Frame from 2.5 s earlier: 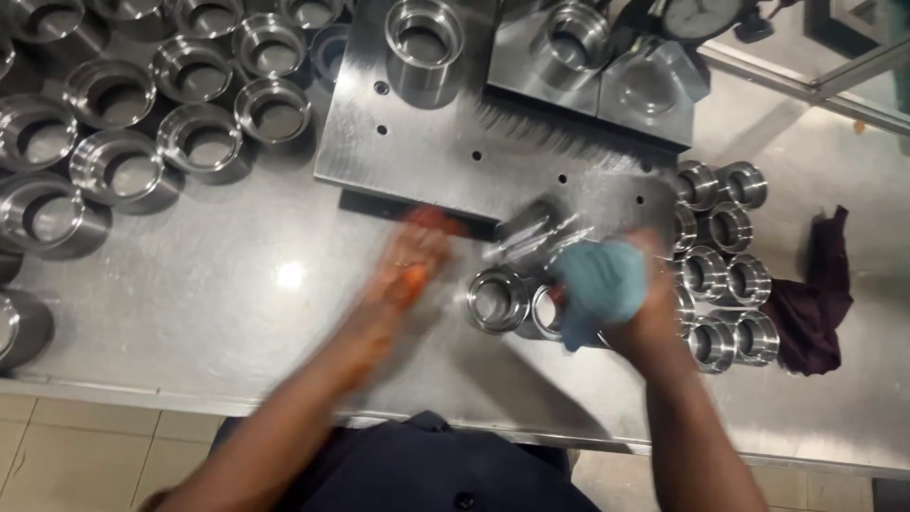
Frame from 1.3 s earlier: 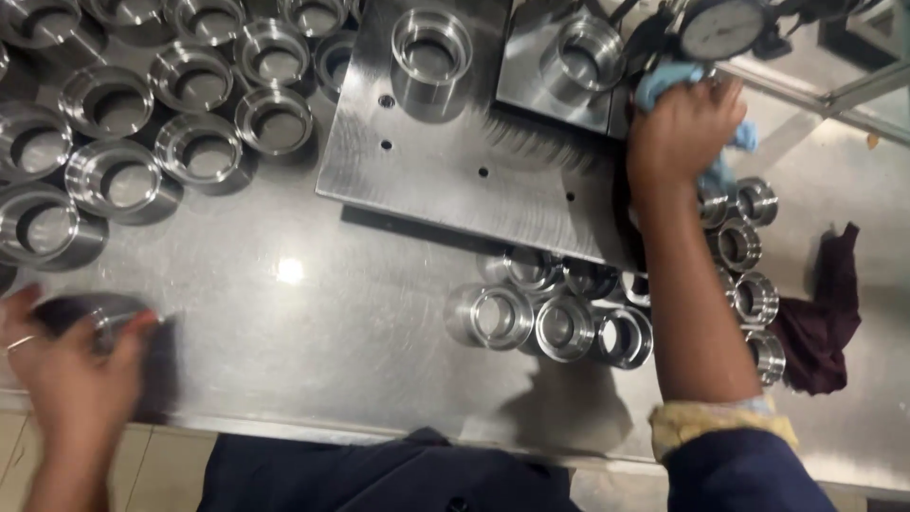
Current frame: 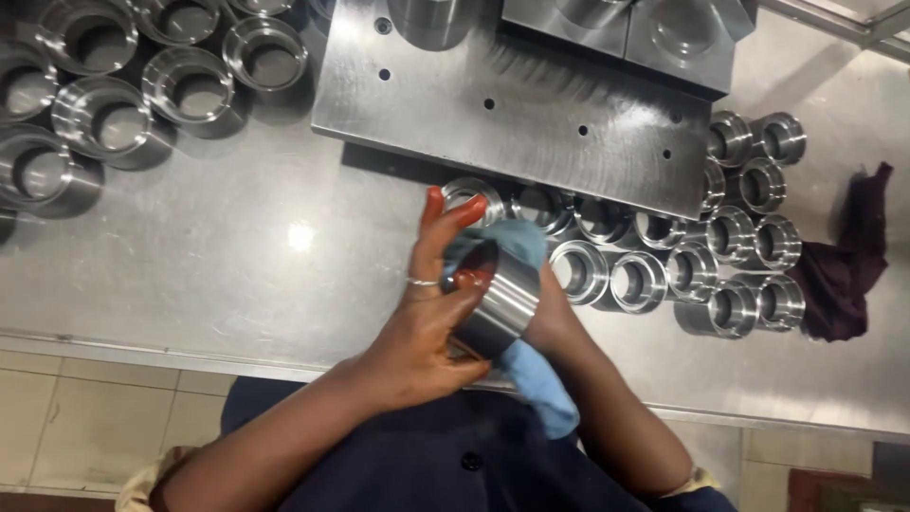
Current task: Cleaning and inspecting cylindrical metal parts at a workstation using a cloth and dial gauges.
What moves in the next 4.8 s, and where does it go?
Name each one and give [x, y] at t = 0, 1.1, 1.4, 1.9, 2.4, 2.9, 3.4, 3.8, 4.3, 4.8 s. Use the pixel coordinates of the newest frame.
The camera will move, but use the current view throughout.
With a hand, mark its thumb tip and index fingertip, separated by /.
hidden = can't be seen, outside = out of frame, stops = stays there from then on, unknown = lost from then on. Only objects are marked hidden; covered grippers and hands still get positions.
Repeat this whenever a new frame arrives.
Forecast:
light blue cloth: [532, 363] [559, 339] [541, 274] [540, 318] [724, 54] [708, 32] [707, 7] [544, 381] [565, 312] [548, 412]
cylindrical steel ring: [495, 300] [467, 276] [456, 248] [504, 270] [696, 26] [672, 16] [581, 210] [510, 361] hidden hidden
cylindrical steel ring: [191, 90] [191, 90] [191, 90] [191, 90] [191, 90] [191, 90] [269, 189] [279, 235] [507, 337] [520, 337]
left hand: [504, 358]/[520, 284] [424, 256]/[460, 244] [424, 232]/[461, 212] [458, 221]/[509, 218] [304, 179]/[275, 146] [258, 144]/[199, 104] [326, 213]/[298, 203] [328, 279]/[321, 186] [524, 365]/[536, 299] [511, 373]/[511, 343]
right hand: [481, 271]/[490, 233] [488, 333]/[520, 287] [489, 283]/[505, 240] [494, 339]/[506, 292] [694, 85]/[705, 72] [679, 66]/[697, 55] [675, 36]/[704, 33] [544, 398]/[546, 377] [510, 341]/[507, 290] [492, 291]/[510, 248]

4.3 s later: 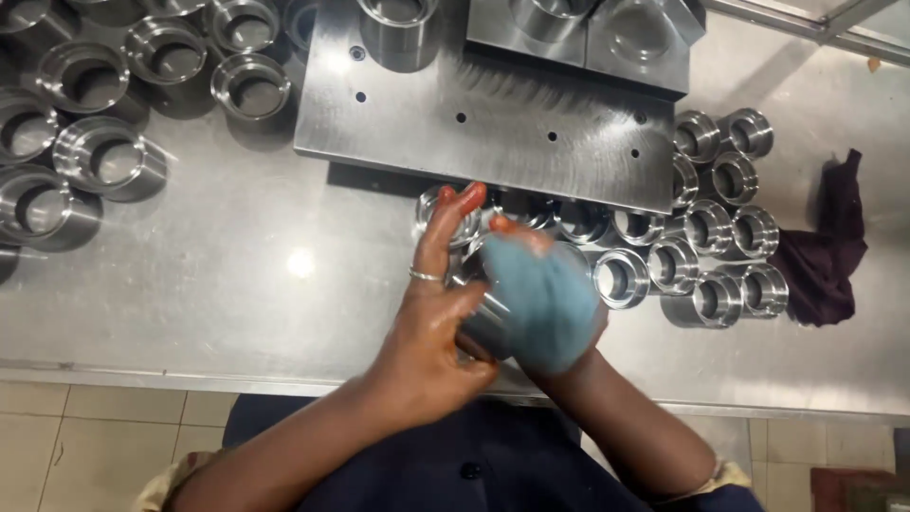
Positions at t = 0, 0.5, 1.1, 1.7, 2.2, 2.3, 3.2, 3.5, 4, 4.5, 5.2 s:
light blue cloth: [543, 302] [533, 400] [537, 268] [534, 273] [534, 329] [525, 316] [673, 53] [669, 72] [650, 230] [644, 346] [567, 361]
cylindrical steel ring: [483, 306] [498, 310] [447, 276] [448, 250] [476, 274] [479, 274] [633, 50] [635, 67] [596, 222] [556, 349] [556, 349]
cylindrical steel ring: [253, 90] [253, 90] [253, 90] [253, 90] [253, 90] [253, 90] [253, 90] [253, 90] [270, 99] [304, 256] [524, 350]
left hand: [507, 353]/[515, 289] [496, 363]/[494, 332] [416, 271]/[456, 247] [403, 237]/[439, 220] [428, 242]/[480, 230] [431, 246]/[475, 227] [235, 188]/[216, 166] [242, 202]/[230, 185] [323, 176]/[312, 130] [339, 288]/[316, 234] [543, 407]/[556, 346]
right hand: [494, 332]/[488, 283] [476, 289]/[491, 247] [484, 270]/[502, 229] [468, 280]/[490, 245] [479, 353]/[486, 308] [499, 315]/[502, 286] [658, 70]/[665, 52] [652, 98]/[668, 86] [625, 258]/[622, 248] [611, 354]/[624, 320] [521, 345]/[539, 291]

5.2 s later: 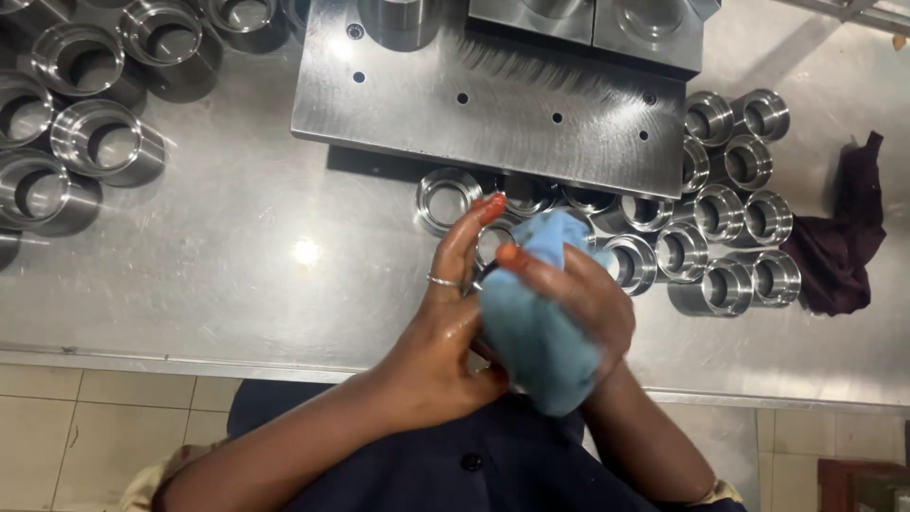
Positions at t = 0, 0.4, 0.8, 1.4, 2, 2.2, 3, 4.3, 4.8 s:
light blue cloth: [540, 320] [572, 251] [491, 334] [520, 287] [676, 139] [678, 53] outside [545, 340] [564, 302]
cylindrical steel ring: [486, 306] [503, 291] [461, 254] [452, 277] [622, 98] [644, 27] hidden [659, 331] [659, 331]
cylindrical steel ring: [43, 193] [43, 193] [43, 193] [43, 193] [43, 193] [43, 193] [52, 214] [527, 294] [506, 333]
left hand: [519, 369]/[530, 306] [513, 349]/[524, 274] [400, 254]/[463, 224] [393, 229]/[445, 224] [321, 184]/[292, 137] [117, 190]/outside [107, 252]/[79, 260] [542, 370]/[548, 321] [502, 379]/[509, 354]
right hand: [494, 306]/[510, 249] [515, 262]/[523, 223] [464, 341]/[497, 292] [475, 309]/[496, 263] [618, 156]/[639, 121] [659, 81]/[668, 72] [651, 24]/[663, 27] [535, 345]/[540, 306] [506, 295]/[503, 274]

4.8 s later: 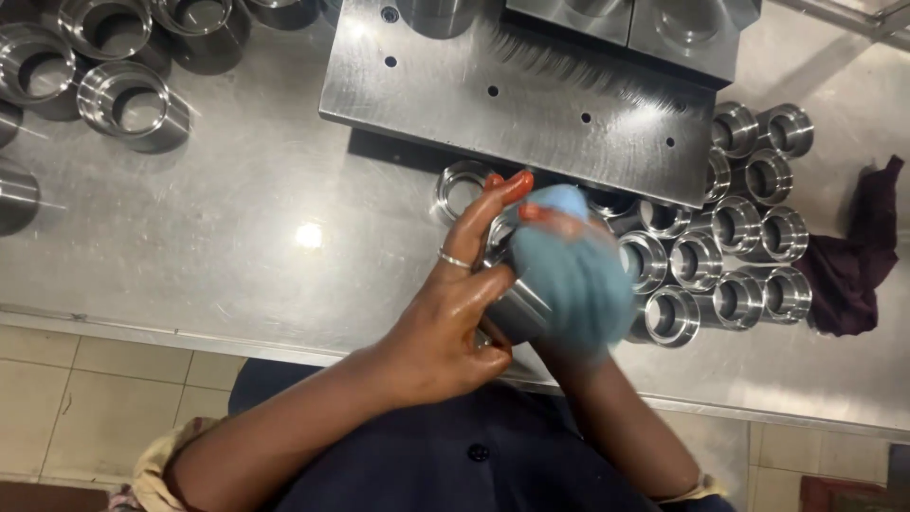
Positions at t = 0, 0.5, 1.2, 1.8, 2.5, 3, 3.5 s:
light blue cloth: [572, 277] [541, 279] [536, 324] [516, 316] [739, 8] outside [720, 2]
cylindrical steel ring: [512, 302] [496, 273] [475, 254] [473, 259] outside outside outside
left hand: [507, 341]/[516, 314] [503, 327]/[519, 256] [454, 248]/[490, 209] [429, 209]/[485, 211] [534, 102]/[514, 18] stops
right hand: [514, 267]/[511, 248] [521, 276]/[531, 242] [515, 269]/[511, 241] [474, 344]/[479, 296] [691, 37]/[708, 14] [686, 21]/[718, 6] [684, 13]/[711, 9]

